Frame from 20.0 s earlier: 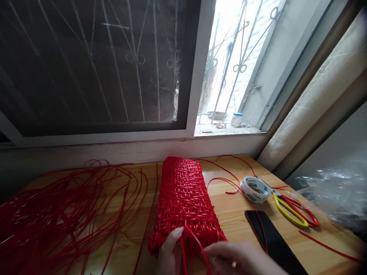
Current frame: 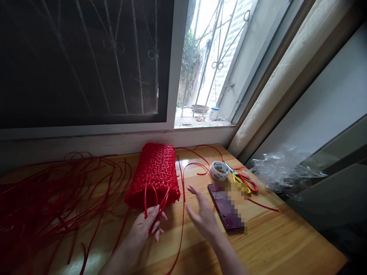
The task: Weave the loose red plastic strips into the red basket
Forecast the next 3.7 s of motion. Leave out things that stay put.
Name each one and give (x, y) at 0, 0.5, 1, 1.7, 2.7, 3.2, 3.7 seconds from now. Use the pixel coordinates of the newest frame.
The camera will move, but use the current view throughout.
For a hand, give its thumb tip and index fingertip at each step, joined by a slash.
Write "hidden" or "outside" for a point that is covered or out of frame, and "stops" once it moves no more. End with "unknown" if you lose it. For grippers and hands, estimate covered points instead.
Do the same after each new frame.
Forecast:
left hand: (161, 207)/(166, 219) (157, 211)/(161, 217) (157, 213)/(159, 219) (154, 214)/(156, 219) (155, 213)/(158, 215) (156, 217)/(157, 214) (160, 216)/(163, 215)
right hand: (192, 204)/(191, 187) (234, 207)/(229, 195) (235, 221)/(230, 209) (236, 218)/(231, 207) (244, 220)/(243, 214) (240, 219)/(239, 212) (223, 216)/(221, 210)

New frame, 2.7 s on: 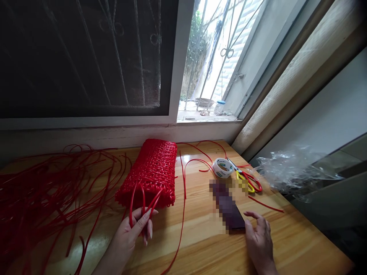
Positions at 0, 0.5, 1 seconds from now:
right hand: (247, 220)/(246, 214) (242, 219)/(241, 211) (226, 215)/(223, 209)

